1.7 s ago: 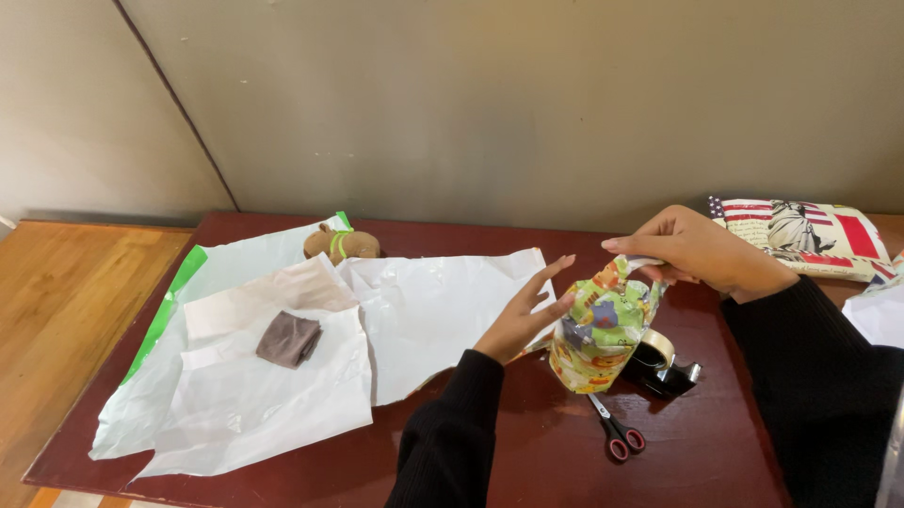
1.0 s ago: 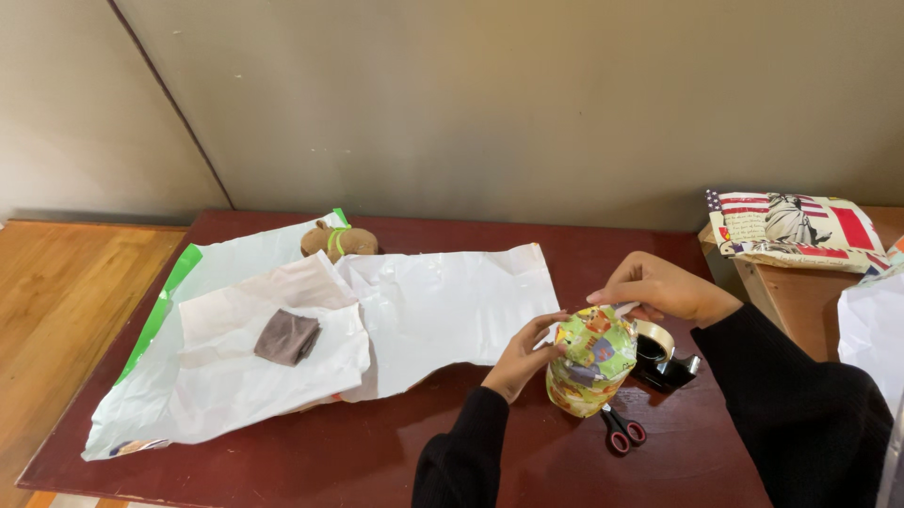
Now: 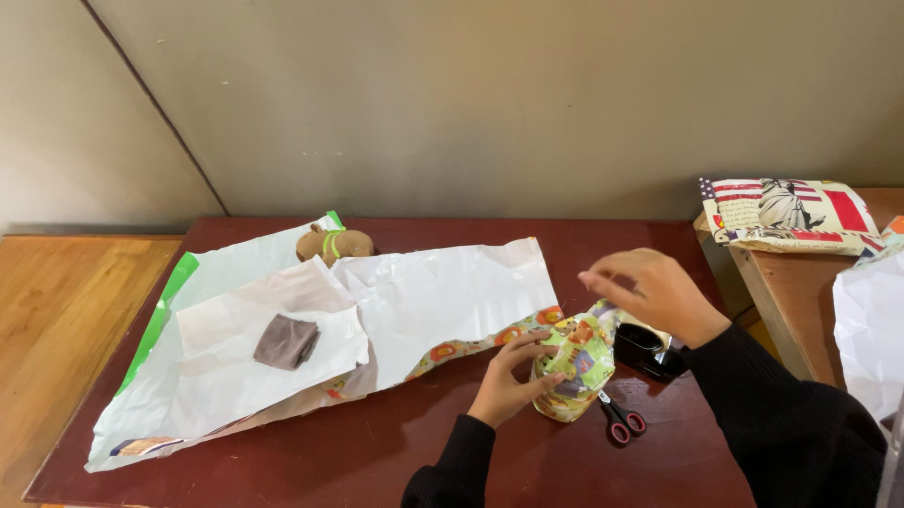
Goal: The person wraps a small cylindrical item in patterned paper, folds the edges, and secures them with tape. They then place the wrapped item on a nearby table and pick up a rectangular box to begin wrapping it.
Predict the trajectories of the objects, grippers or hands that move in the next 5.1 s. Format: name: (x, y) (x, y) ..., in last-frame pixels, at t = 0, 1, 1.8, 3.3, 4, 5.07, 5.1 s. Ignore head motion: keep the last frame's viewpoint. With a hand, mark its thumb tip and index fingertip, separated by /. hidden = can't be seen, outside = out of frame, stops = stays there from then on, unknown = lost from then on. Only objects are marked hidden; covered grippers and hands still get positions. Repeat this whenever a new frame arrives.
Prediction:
scissors with black and red handles: (614, 413) (646, 437) (704, 423) (634, 339) (637, 338) (623, 335) (623, 336)
left hand: (561, 381)/(557, 352) (549, 377)/(549, 374) (549, 374)/(553, 360) (553, 389)/(555, 371) stops
right hand: (597, 278)/(607, 281) (666, 461)/(676, 461) (743, 459)/(747, 409) (664, 344)/(642, 317) (673, 351)/(651, 319) (646, 327)/(627, 317) (647, 327)/(627, 317)

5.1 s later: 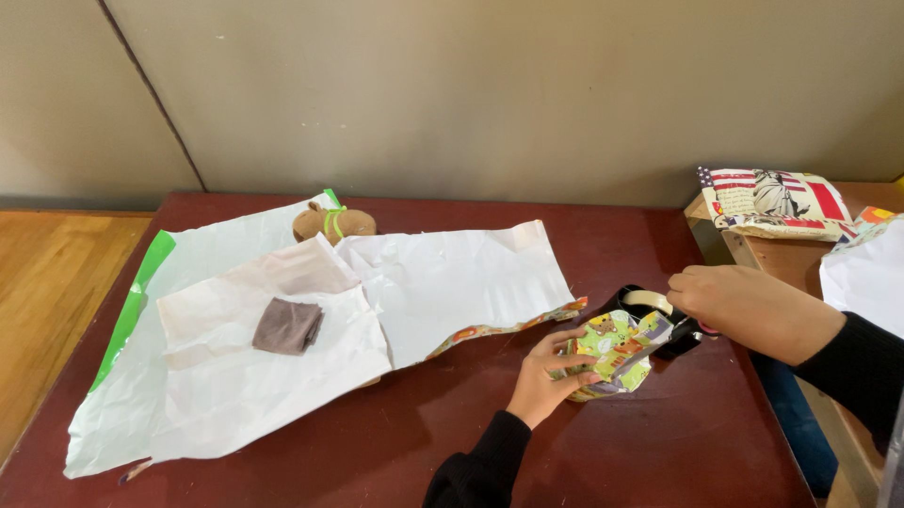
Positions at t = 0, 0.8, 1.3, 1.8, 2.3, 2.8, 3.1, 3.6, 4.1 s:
scissors with black and red handles: (681, 327) (666, 320) (672, 313) (655, 312) (651, 308) (641, 313) (704, 324) (719, 403) (686, 412)
right hand: (701, 319)/(679, 309) (694, 318)/(670, 307) (721, 328)/(689, 306) (715, 323)/(690, 311) (729, 331)/(685, 309) (716, 336)/(687, 311) (794, 361)/(761, 310) (723, 438)/(755, 433) (661, 404)/(680, 398)

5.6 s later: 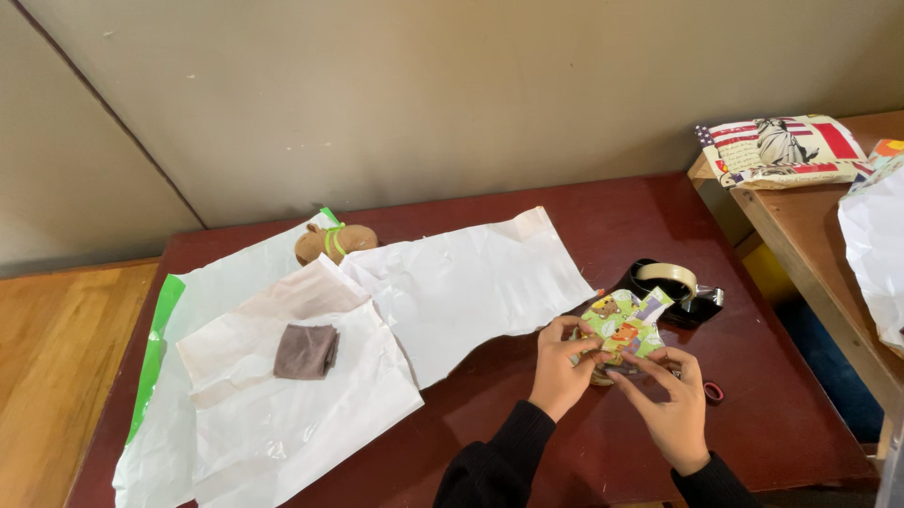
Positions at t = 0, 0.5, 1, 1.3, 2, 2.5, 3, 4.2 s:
cylindrical item wrapped in green patterned paper: (617, 334) (616, 335) (616, 336) (612, 333) (615, 332) (613, 334) (617, 333) (639, 333)
left hand: (601, 355)/(602, 345) (597, 352)/(604, 346) (592, 344)/(595, 337) (597, 359)/(594, 346) (595, 350)/(596, 345) (602, 349)/(597, 337) (608, 339)/(602, 330) (624, 261)/(626, 263)
right hand: (616, 382)/(628, 356) (620, 366)/(625, 353) (624, 367)/(633, 349) (620, 364)/(625, 354) (619, 364)/(631, 350) (616, 362)/(628, 349) (616, 349)/(623, 337) (647, 272)/(641, 250)

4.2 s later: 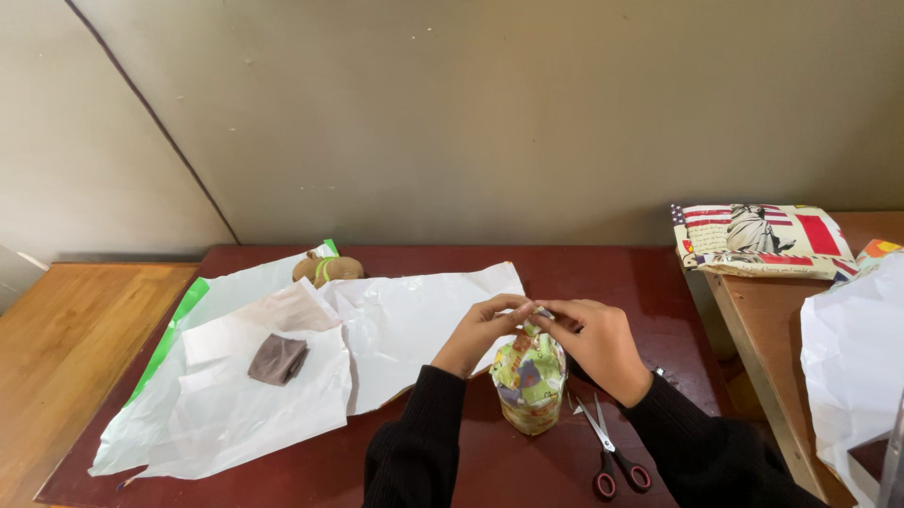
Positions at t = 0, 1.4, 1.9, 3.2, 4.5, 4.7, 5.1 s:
cylindrical item wrapped in green patterned paper: (530, 378) (538, 371) (541, 370) (561, 344) (544, 337) (546, 348) (534, 360)
left hand: (527, 310)/(537, 313) (544, 307)/(552, 307) (555, 328)/(558, 322) (546, 284)/(547, 272) (528, 307)/(536, 302) (524, 305)/(538, 301) (516, 294)/(521, 274)
right hand: (541, 322)/(543, 302) (567, 316)/(562, 305) (569, 316)/(563, 311) (593, 255)/(587, 272) (562, 281)/(542, 276) (561, 269)/(542, 271) (565, 252)/(541, 259)

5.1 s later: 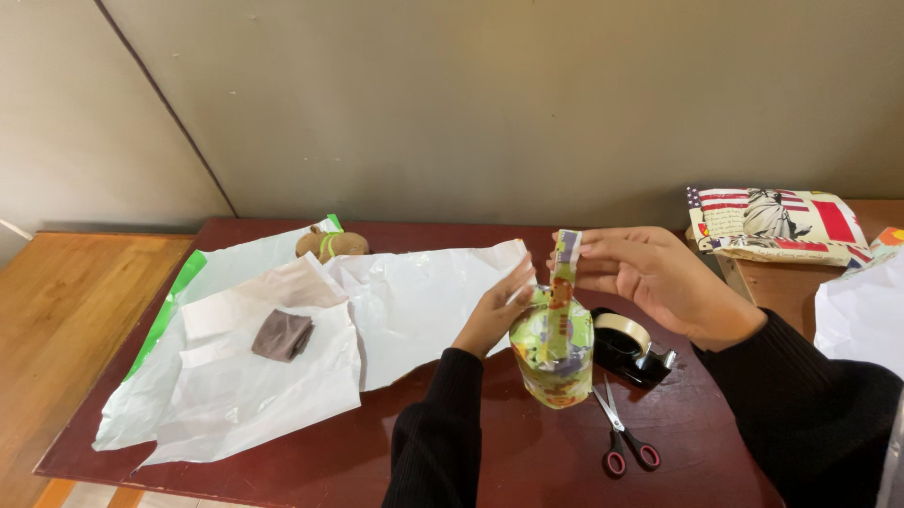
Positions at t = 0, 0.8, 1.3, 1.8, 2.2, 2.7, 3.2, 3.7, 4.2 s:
left hand: (530, 284)/(533, 263) (513, 321)/(517, 306) (518, 339)/(522, 327) (503, 343)/(512, 314) (545, 386)/(537, 338) (553, 383)/(548, 341) stops
right hand: (596, 241)/(568, 248) (578, 260)/(553, 257) (600, 260)/(569, 259) (588, 267)/(567, 271) (607, 271)/(592, 294) (689, 354)/(691, 346) (670, 362)/(686, 364) (666, 360)/(702, 368) (677, 357)/(694, 373)

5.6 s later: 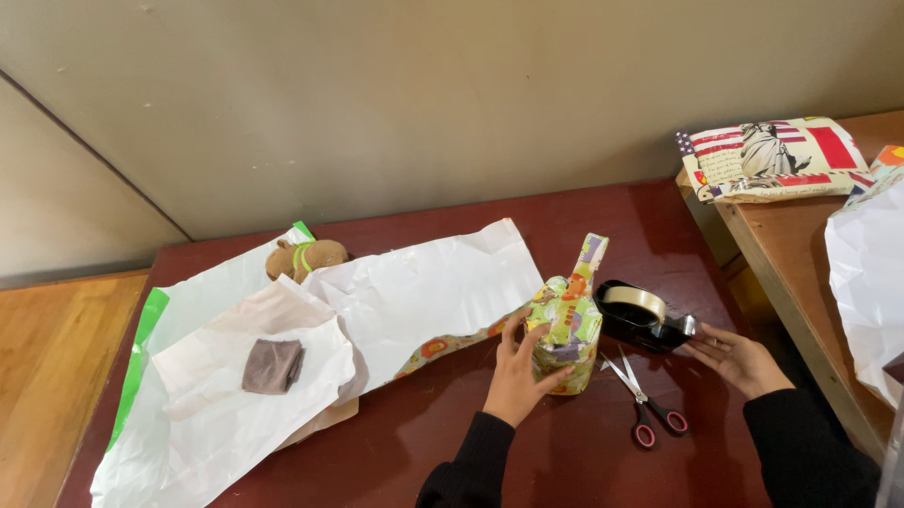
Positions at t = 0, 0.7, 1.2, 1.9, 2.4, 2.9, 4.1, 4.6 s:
piece of clear tape: (688, 326) (686, 363) (707, 359) (552, 346) (550, 345) (545, 349) (535, 364) hidden
left hand: (572, 372)/(546, 327) (571, 373)/(545, 327) (571, 375)/(545, 328) (535, 371)/(548, 320) (536, 351)/(548, 322) (535, 353)/(544, 324) (518, 346)/(544, 330) (507, 336)/(540, 326)
right hand: (713, 327)/(696, 329) (708, 354)/(695, 354) (723, 359)/(720, 365) (558, 355)/(559, 347) (557, 353)/(560, 347) (558, 356)/(561, 350) (541, 374)/(541, 368) (539, 381)/(540, 378)

